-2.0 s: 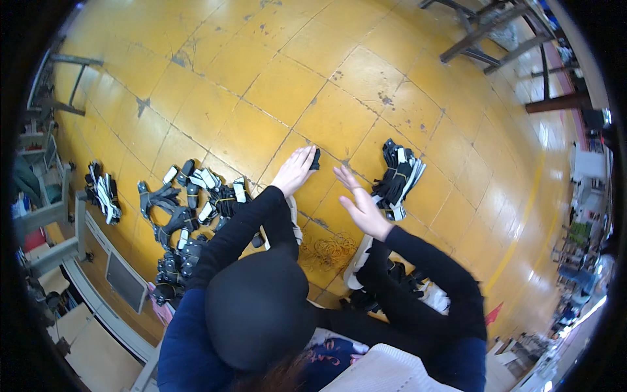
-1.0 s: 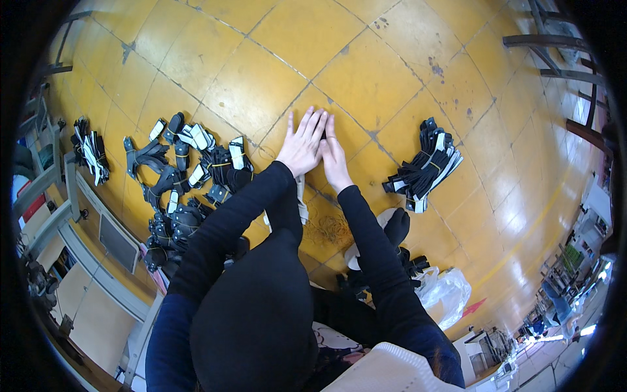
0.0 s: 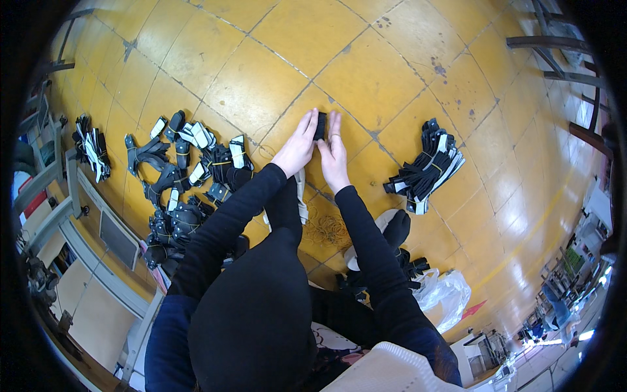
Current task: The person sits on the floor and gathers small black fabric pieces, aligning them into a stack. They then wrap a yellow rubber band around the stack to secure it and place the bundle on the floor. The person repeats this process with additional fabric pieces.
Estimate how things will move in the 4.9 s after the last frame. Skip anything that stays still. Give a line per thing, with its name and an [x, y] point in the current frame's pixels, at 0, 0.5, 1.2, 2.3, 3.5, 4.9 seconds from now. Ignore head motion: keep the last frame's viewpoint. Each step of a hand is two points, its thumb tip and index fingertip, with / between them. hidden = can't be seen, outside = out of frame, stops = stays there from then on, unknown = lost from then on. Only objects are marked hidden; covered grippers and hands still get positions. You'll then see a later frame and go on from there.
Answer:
small stack of black fabric pieces: [319, 126] [318, 132] [313, 128] [316, 128] [329, 148] [336, 173]
yellow rubber band: [336, 134] [332, 142] [334, 130] [334, 126] [346, 146] [328, 195]
left hand: [313, 143]/[315, 111] [312, 146]/[315, 117] [310, 141]/[315, 110] [311, 141]/[315, 112] [310, 143]/[333, 143] [333, 161]/[337, 153]
right hand: [319, 140]/[338, 112] [321, 146]/[323, 116] [322, 140]/[323, 111] [320, 140]/[321, 111] [334, 164]/[314, 135] [325, 228]/[316, 193]

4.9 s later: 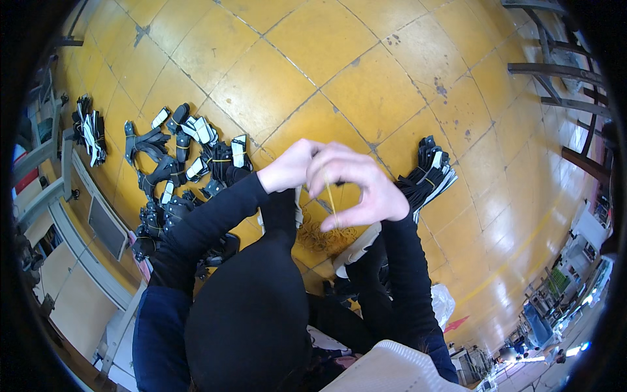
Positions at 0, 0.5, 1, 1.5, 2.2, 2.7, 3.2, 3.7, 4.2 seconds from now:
small stack of black fabric pieces: [336, 180] [326, 116] [305, 97] [317, 131] [325, 112] [334, 136] [311, 135] [323, 168] [332, 168]
yellow rubber band: [331, 199] [311, 122] [319, 120] [320, 140] [329, 134] [341, 149] [314, 145] [332, 166] [324, 175]
left hand: [334, 169]/[338, 161] [306, 118]/[330, 107] [297, 100]/[305, 97] [294, 131]/[319, 117] [321, 122]/[320, 109] [316, 137]/[333, 126] [285, 137]/[319, 124] [304, 168]/[316, 152] [321, 178]/[327, 156]
right hand: [326, 231]/[320, 196] [412, 143]/[388, 105] [330, 160]/[338, 177] [370, 137]/[367, 113] [333, 163]/[329, 166] [381, 144]/[366, 158] [350, 144]/[351, 113] [313, 192]/[315, 153] [326, 173]/[330, 165]

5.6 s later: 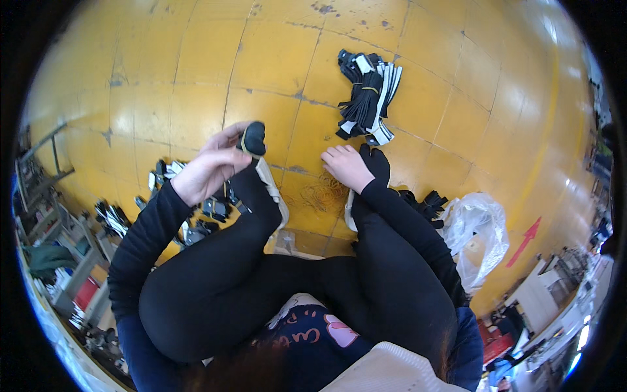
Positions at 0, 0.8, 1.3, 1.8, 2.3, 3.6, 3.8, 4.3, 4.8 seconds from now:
small stack of black fabric pieces: [253, 140] [371, 135] [377, 139] [393, 145] hidden hidden hidden hidden hidden
yellow rubber band: hidden [389, 137] [407, 138] [433, 141] hidden [400, 113] [406, 119] [412, 121] [419, 124]
large bundle of black and white fabric strips: [368, 96] [368, 96] [368, 96] [368, 96] [367, 95] [371, 96] [379, 98] [390, 104] [388, 100]
left hand: [244, 160]/[256, 125] [389, 142]/[387, 139] [395, 123]/[394, 126] [399, 126]/[399, 129] [361, 77]/[343, 69] [368, 108]/[365, 98] [370, 106]/[367, 97] [378, 108]/[374, 96] [370, 122]/[376, 100]
right hand: [329, 164]/[328, 159] [393, 139]/[390, 136] [428, 149]/[419, 160] [442, 131]/[433, 111] [379, 94]/[380, 90] [382, 105]/[400, 99] [374, 117]/[403, 98] [396, 121]/[411, 104] [386, 118]/[418, 100]

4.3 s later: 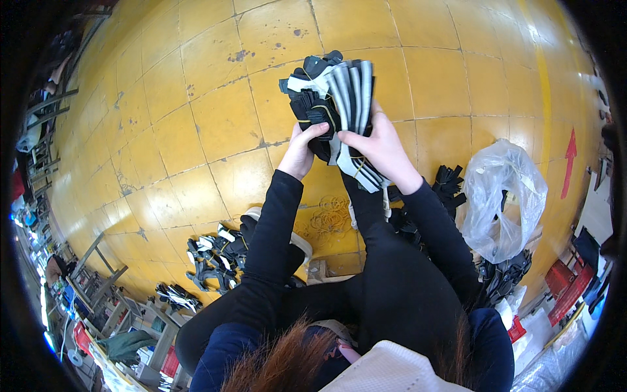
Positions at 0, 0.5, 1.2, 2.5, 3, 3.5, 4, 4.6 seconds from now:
yellow rubber band: [363, 119] [367, 119] [384, 123] [405, 132] [367, 153] [354, 162] [350, 140] [353, 148]
large bundle of black and white fabric strips: [335, 113] [328, 112] [311, 128] [355, 199] [349, 211] [330, 190] [331, 167] [336, 144]
small bundle of white and black fabric pieces: hidden hidden [321, 134] [348, 232] [355, 247] [358, 195] [359, 174] [369, 132]
left hand: [324, 124]/[321, 112] [316, 147]/[324, 114] [284, 139]/[321, 110] [341, 201]/[357, 187] [353, 219]/[357, 210] [335, 176]/[353, 182] [314, 148]/[335, 150] [327, 139]/[335, 145]
right hand: [340, 133]/[354, 102] [325, 137]/[357, 93] [362, 130]/[355, 106] [396, 173]/[353, 117] [356, 169]/[314, 165] [368, 173]/[371, 184] [380, 152]/[369, 157] [391, 151]/[400, 151]

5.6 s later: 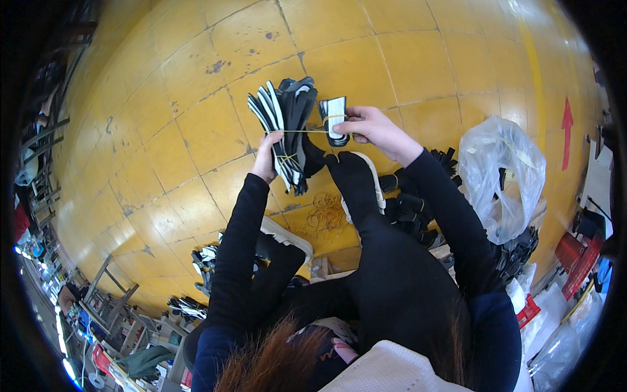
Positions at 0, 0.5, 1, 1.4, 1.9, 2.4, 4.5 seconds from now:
yellow rubber band: [304, 131] [304, 136] [314, 148] [313, 154] [317, 142] [330, 119] [338, 186]
large bundle of black and white fabric strips: [289, 132] [299, 132] [304, 132] [314, 136] [315, 141] [292, 137] [321, 191]
small bundle of white and black fabric pieces: [335, 120] [328, 119] [327, 122] [338, 127] [333, 147] hidden hidden
left hand: [279, 131]/[287, 132] [284, 132]/[302, 129] [296, 143]/[313, 132] [310, 164]/[316, 130] [300, 148]/[324, 134] [256, 140]/[306, 113] [324, 174]/[341, 177]
right hand: [334, 132]/[331, 127] [328, 129]/[325, 128] [331, 151]/[339, 128] [337, 153]/[341, 107] [345, 131]/[338, 111] [396, 102]/[388, 119] [371, 217]/[362, 219]

